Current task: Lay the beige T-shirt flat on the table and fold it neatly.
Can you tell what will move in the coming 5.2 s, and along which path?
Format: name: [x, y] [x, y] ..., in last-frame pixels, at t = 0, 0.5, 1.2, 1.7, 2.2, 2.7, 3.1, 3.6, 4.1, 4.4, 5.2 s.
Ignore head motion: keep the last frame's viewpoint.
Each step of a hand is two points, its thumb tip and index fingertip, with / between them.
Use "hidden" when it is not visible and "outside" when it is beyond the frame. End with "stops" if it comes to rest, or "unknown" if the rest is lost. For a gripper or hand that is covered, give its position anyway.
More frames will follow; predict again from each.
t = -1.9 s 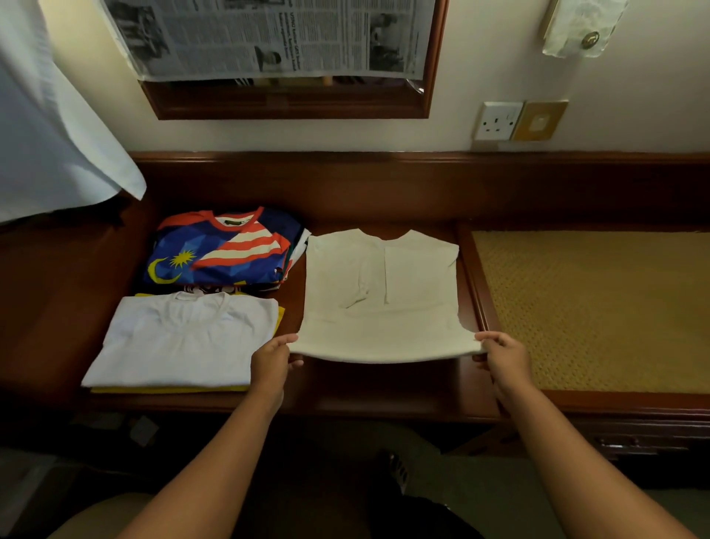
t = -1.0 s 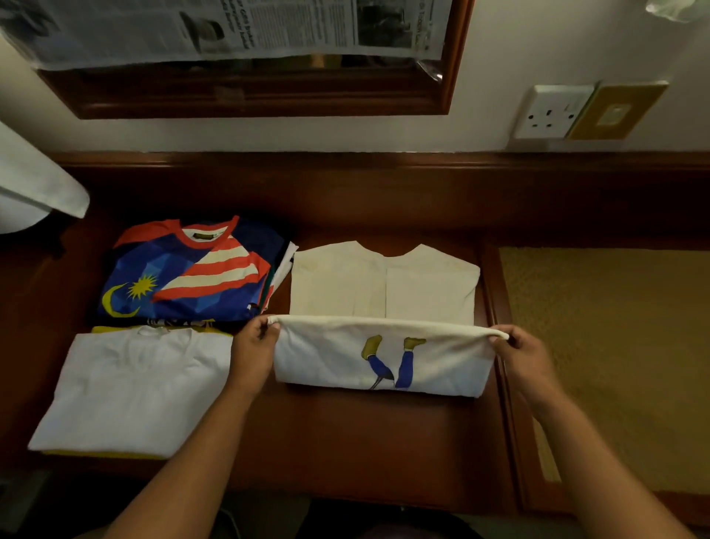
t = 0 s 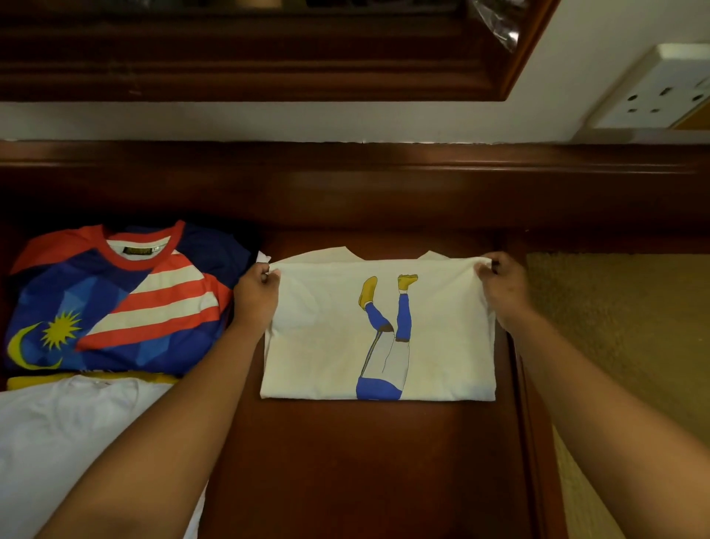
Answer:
beige T-shirt with football player print: [379, 328] [380, 325] [381, 348] [381, 353] [382, 348] [382, 348] [382, 348] [385, 356] [383, 371] stops
left hand: [274, 272]/[273, 277] [280, 361]/[268, 359] [265, 406]/[261, 403] [282, 423]/[268, 392] [367, 385]/[359, 351] [341, 393]/[318, 355] [320, 352]/[310, 323] [333, 300]/[327, 291] [367, 325]/[362, 292] [313, 327]/[292, 293] [344, 388]/[332, 347]
right hand: [479, 262]/[477, 259] [473, 348]/[484, 341] [491, 398]/[489, 392] [488, 416]/[491, 392] [387, 381]/[390, 349] [403, 398]/[423, 352] [436, 347]/[447, 319] [437, 304]/[432, 296] [394, 328]/[398, 294] [440, 324]/[448, 291] [397, 372]/[413, 337]

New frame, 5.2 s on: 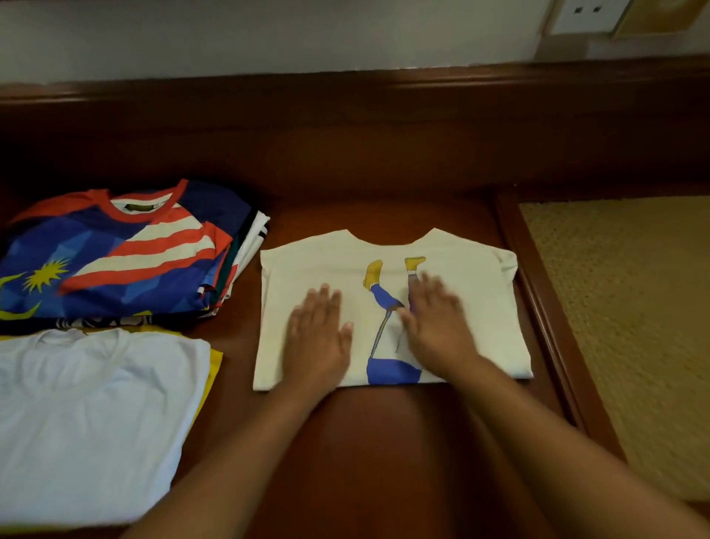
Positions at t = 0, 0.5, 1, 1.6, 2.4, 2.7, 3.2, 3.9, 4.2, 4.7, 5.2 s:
beige T-shirt with football player print: [388, 311] [388, 311] [389, 316] [377, 309] [395, 230] [355, 262] [353, 269] [377, 302] [380, 318] [391, 295] [355, 322]
left hand: [347, 318]/[332, 284] [276, 350]/[255, 318] [339, 358]/[332, 325] [496, 277]/[477, 291] [381, 171]/[414, 182] [298, 192]/[329, 176] [273, 198]/[289, 211] [276, 346]/[263, 345] [258, 356]/[245, 349] [262, 333]/[257, 339] [236, 344]/[243, 345]
right hand: [403, 304]/[416, 271] [482, 330]/[510, 303] [504, 336]/[505, 317] [487, 341]/[483, 301] [453, 265]/[426, 285] [441, 258]/[404, 283] [439, 266]/[437, 255] [474, 325]/[491, 315] [503, 353]/[497, 338] [295, 260]/[294, 252] [282, 255]/[281, 259]

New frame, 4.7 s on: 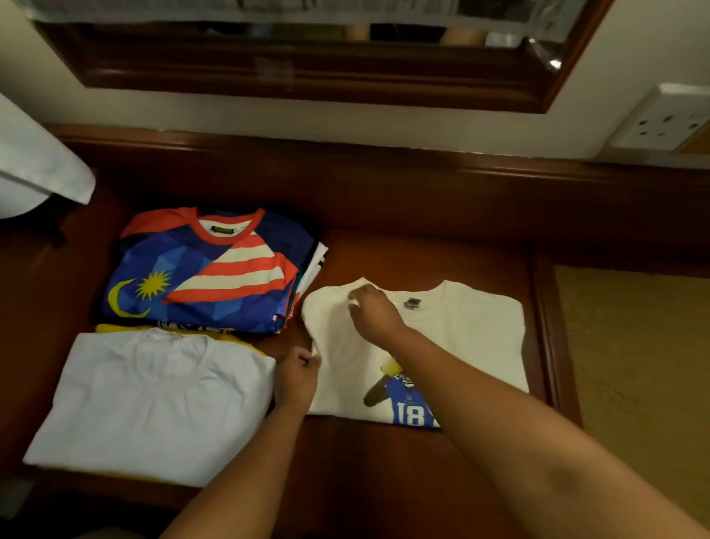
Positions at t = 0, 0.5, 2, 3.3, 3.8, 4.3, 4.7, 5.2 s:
beige T-shirt with football player print: [427, 342] [393, 359] [413, 356] [414, 356] [413, 355] [419, 362] [426, 371] [353, 396]
left hand: [318, 358]/[314, 363] [296, 362]/[301, 363] [380, 367]/[372, 331] [331, 335]/[305, 308] [334, 337]/[330, 309] [335, 340]/[328, 302] [321, 343]/[311, 300] [230, 375]/[219, 319]
right hand: [351, 303]/[349, 292] [336, 287]/[334, 289] [468, 364]/[481, 334] [497, 353]/[503, 343] [505, 351]/[504, 320] [514, 347]/[512, 316] [534, 349]/[531, 310] [473, 364]/[474, 312]

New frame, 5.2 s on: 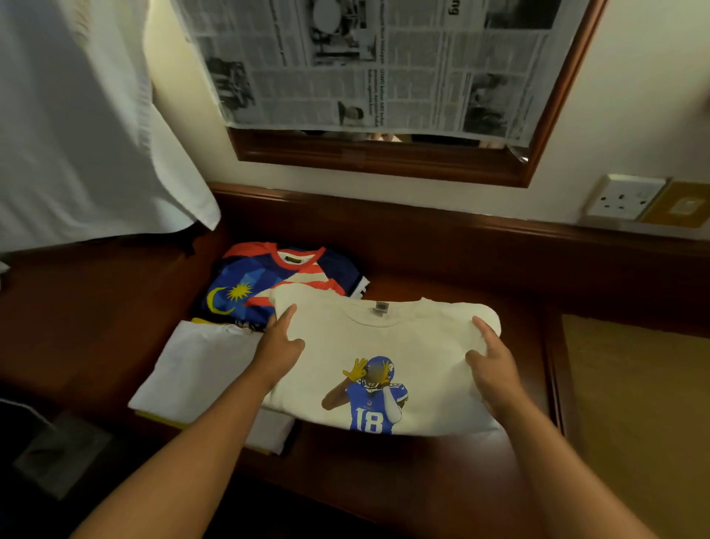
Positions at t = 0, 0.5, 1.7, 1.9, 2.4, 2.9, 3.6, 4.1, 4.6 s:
beige T-shirt with football player print: [380, 366] [241, 372] [210, 375] [210, 375] [210, 375] [210, 375] [212, 381] [208, 380] [203, 380]
stack of folded white and yellow shirts: [200, 376] [200, 376] [200, 376] [200, 376] [200, 376] [200, 376] [205, 449] [201, 449] [196, 447]
left hand: [295, 342]/[293, 304] [173, 348]/[177, 314] [189, 391]/[194, 362] [188, 395]/[190, 367] [210, 342]/[212, 327] [193, 383]/[199, 365] [174, 381]/[174, 348] [175, 377]/[181, 350] [171, 378]/[180, 346]
right hand: [472, 353]/[474, 317] [322, 366]/[335, 332] [223, 391]/[244, 366] [224, 396]/[246, 371] [253, 358]/[278, 338] [223, 389]/[249, 366] [270, 400]/[303, 377] [261, 401]/[290, 373] [267, 398]/[284, 365]

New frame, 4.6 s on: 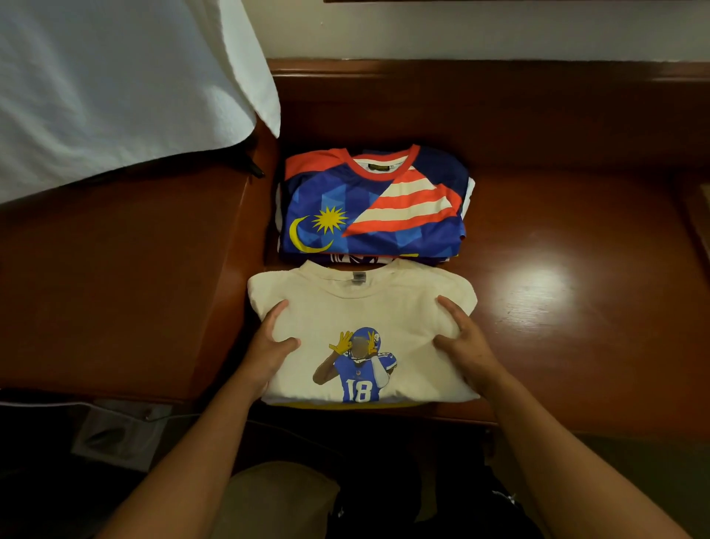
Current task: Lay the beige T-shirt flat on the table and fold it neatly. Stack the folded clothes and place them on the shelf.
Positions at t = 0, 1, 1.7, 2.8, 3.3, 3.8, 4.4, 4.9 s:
beige T-shirt with football player print: [364, 336] [645, 414] outside outside outside hidden hidden hidden
stack of folded white and yellow shirts: [357, 406] [628, 516] outside outside outside outside outside outside
left hand: [298, 340]/[292, 300] [490, 353]/[505, 304] outside outside outside outside outside outside
right hand: [435, 339]/[436, 297] outside outside outside unknown

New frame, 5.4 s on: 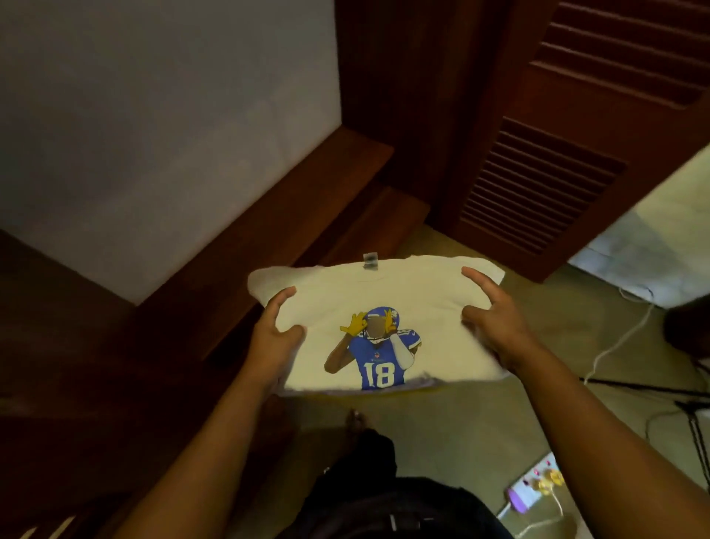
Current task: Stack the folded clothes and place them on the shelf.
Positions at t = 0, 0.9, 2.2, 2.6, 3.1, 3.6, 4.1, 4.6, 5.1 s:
beige T-shirt with football player print: [379, 326] [253, 223] [216, 289] [212, 285] [203, 281] stops
stack of folded white and yellow shirts: [379, 392] [280, 250] [236, 308] [234, 304] [225, 300] stops
left hand: [301, 323]/[296, 288] [202, 259]/[172, 245] unknown
right hand: [468, 312]/[464, 269] [292, 181]/[274, 159] [237, 258]/[242, 236] [241, 282]/[236, 266] [233, 278]/[226, 261] [223, 277]/[218, 262] [224, 278]/[220, 264] [232, 265]/[230, 250] [274, 252]/[275, 243]

